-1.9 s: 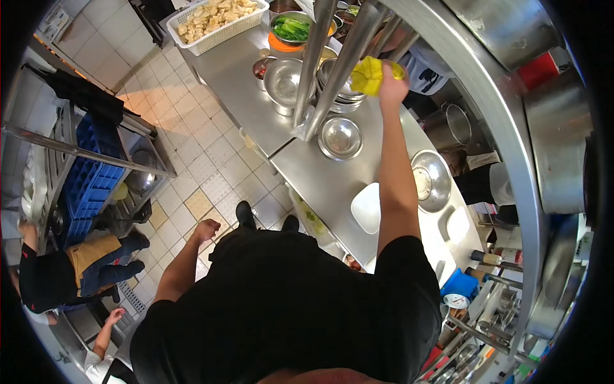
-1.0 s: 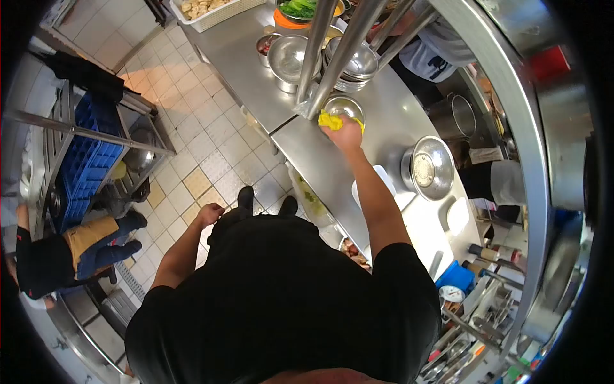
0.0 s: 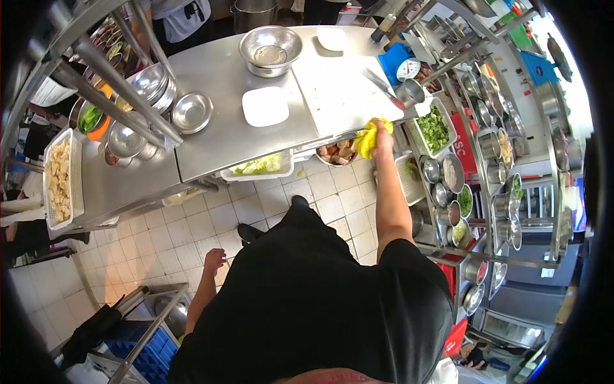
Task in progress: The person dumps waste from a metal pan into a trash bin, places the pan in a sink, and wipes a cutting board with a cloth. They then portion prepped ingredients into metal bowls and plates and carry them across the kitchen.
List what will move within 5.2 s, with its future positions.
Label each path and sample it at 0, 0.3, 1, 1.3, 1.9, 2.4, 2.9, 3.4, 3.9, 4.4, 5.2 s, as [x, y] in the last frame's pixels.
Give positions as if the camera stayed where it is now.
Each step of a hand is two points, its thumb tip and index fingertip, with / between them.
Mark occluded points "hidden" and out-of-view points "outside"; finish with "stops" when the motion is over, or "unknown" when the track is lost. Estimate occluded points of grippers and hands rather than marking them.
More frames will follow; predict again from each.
yellow cloth: [370, 137] [401, 116] [425, 163] [420, 154] [396, 98] [385, 101] [381, 102] [381, 103] [375, 97] stops
cleaver with red handle: [384, 88] [384, 88] [372, 79] [371, 83] [300, 129] [308, 128] [360, 115] [303, 106] [306, 103] [344, 97] [316, 93]
left hand: [225, 253]/[226, 255] [263, 212]/[262, 212] [402, 98]/[389, 89] [388, 100]/[385, 100] [316, 138]/[314, 144] [328, 136]/[329, 143] [374, 128]/[368, 133] [319, 114]/[318, 124] [322, 108]/[321, 119] [357, 107]/[351, 111] [328, 103]/[324, 104]
right hand: [376, 120]/[373, 121] [419, 102]/[408, 100] [435, 158]/[428, 151] [428, 148]/[421, 143] [399, 102]/[401, 97] [387, 98]/[389, 90] [377, 99]/[383, 93] [379, 96]/[381, 92] [373, 90]/[375, 85] stops

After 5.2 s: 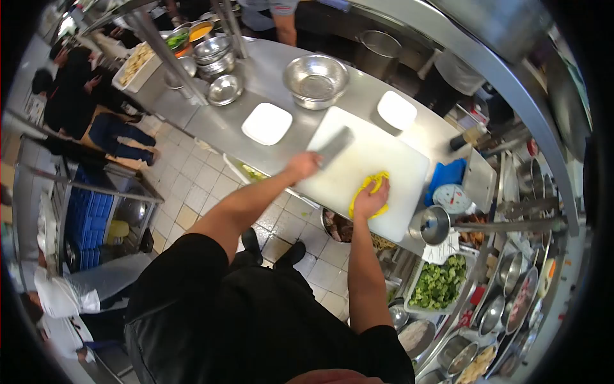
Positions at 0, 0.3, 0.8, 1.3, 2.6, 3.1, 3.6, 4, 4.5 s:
yellow cloth: [371, 193] [373, 194] [368, 195] [381, 226] [289, 370] [182, 381] [114, 347] [94, 328] [75, 302]
cleaver with red handle: [332, 149] [369, 184] [310, 183] [360, 221] [347, 170] hidden hidden hidden hidden
left hand: [318, 162]/[318, 161] [353, 203]/[348, 208] [301, 198]/[296, 207] [341, 230]/[337, 228] [320, 197]/[327, 179] [269, 342]/[276, 342] [203, 366]/[207, 363] [161, 377]/[164, 376] [136, 365]/[136, 363]
right hand: [373, 182]/[384, 179] [369, 182]/[381, 178] [362, 190]/[369, 182] [393, 218]/[398, 219] [303, 379]/[306, 373] outside [110, 344]/[113, 350] [89, 323]/[90, 328] [72, 299]/[72, 296]

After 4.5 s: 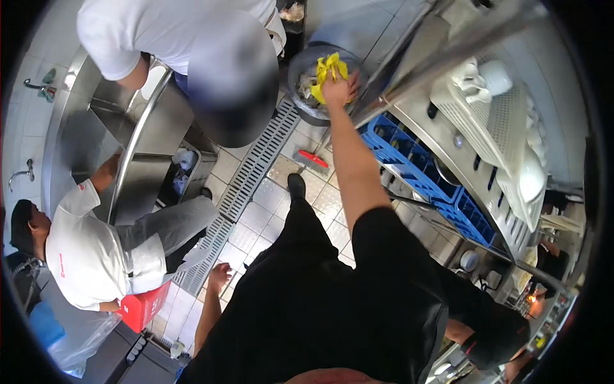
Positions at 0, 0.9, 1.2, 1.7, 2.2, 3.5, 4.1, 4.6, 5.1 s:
yellow cloth: [328, 75] [308, 140] [302, 211] [385, 296] [376, 326] outside outside stops
left hand: [225, 268]/[228, 265] [233, 193]/[237, 181] [298, 218]/[305, 207] [390, 308]/[394, 307] [398, 249]/[399, 242] [430, 335]/[431, 331] [417, 355]/[417, 353] [395, 367]/[395, 363] [399, 367]/[397, 364]
right hand: [339, 71]/[346, 68] [312, 143]/[311, 133] [311, 253]/[310, 246] [381, 311]/[397, 308] [380, 332]/[379, 331] outside outside outside outside

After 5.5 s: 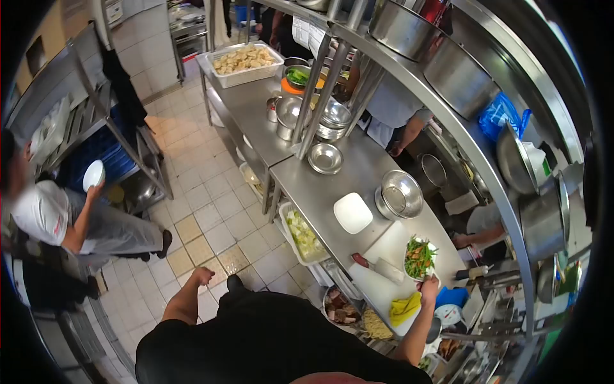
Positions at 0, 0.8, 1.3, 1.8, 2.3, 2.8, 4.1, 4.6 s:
white square plate for green beans: [419, 258] [241, 127] [186, 62] [180, 44] [188, 21] [198, 8] [192, 13] [192, 13]
steel mixing bowl: hidden [199, 19] [199, 19] [199, 19] [199, 19] [199, 19] [197, 21] [173, 28]
left hand: [213, 280]/[212, 276] [169, 180]/[170, 184] [155, 154]/[154, 158] [158, 79]/[157, 83] [154, 75]/[153, 78] [181, 23]/[181, 25] [192, 21]/[191, 23] [171, 29]/[170, 32]
right hand: [427, 275]/[423, 275] [260, 138]/[257, 138] [197, 64]/[196, 66] [188, 44]/[188, 46] [194, 22]/[193, 23] [203, 8]/[202, 9] [207, 8]/[208, 8] [181, 13]/[179, 15]

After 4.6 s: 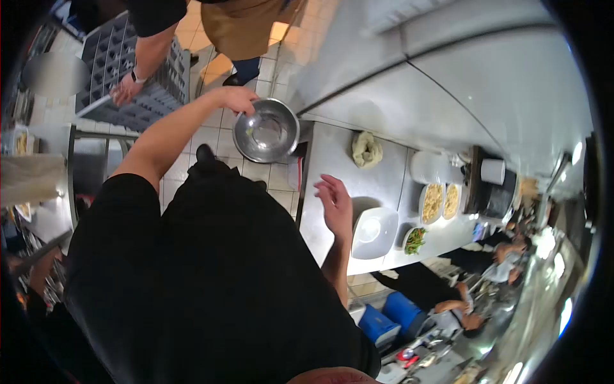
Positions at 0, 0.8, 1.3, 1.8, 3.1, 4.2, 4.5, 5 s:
steel mixing bowl: [266, 130] [133, 187] [123, 162] [79, 106] hidden hidden hidden hidden
left hand: [250, 116]/[252, 112] [124, 201]/[125, 201] [120, 175]/[122, 176] [74, 121]/[75, 119] unknown
right hand: [324, 187]/[324, 177] outside [72, 26]/[59, 25] [67, 78]/[69, 71] unknown

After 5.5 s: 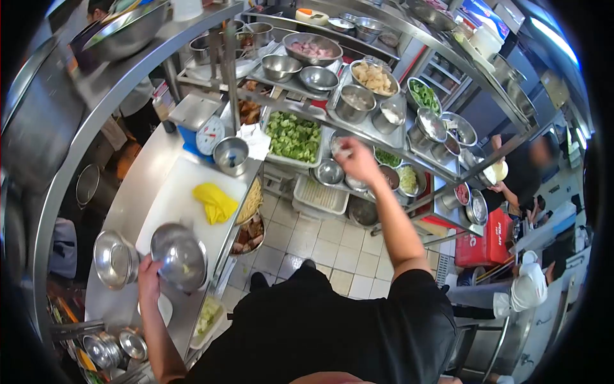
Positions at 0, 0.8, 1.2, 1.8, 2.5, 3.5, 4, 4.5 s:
steel mixing bowl: [179, 256] [325, 63] [332, 55] [339, 54] [343, 48] [329, 56] [338, 62] [344, 61]
handful of pale food chunks: hidden hidden hidden hidden [348, 58] [327, 61] [335, 67] [342, 65]
left hand: [160, 263]/[160, 257] [307, 62]/[307, 65] [316, 53]/[315, 57] [327, 50]/[326, 55] [339, 42]/[336, 42] [315, 55]/[314, 58] [324, 62]/[321, 63] [330, 60]/[328, 61]
right hand: [338, 155]/[342, 144] [382, 84]/[375, 69] [382, 70]/[379, 58] [354, 45]/[355, 44] [349, 63]/[350, 55] [370, 65]/[366, 61] [372, 81]/[374, 76] [378, 86]/[378, 86]

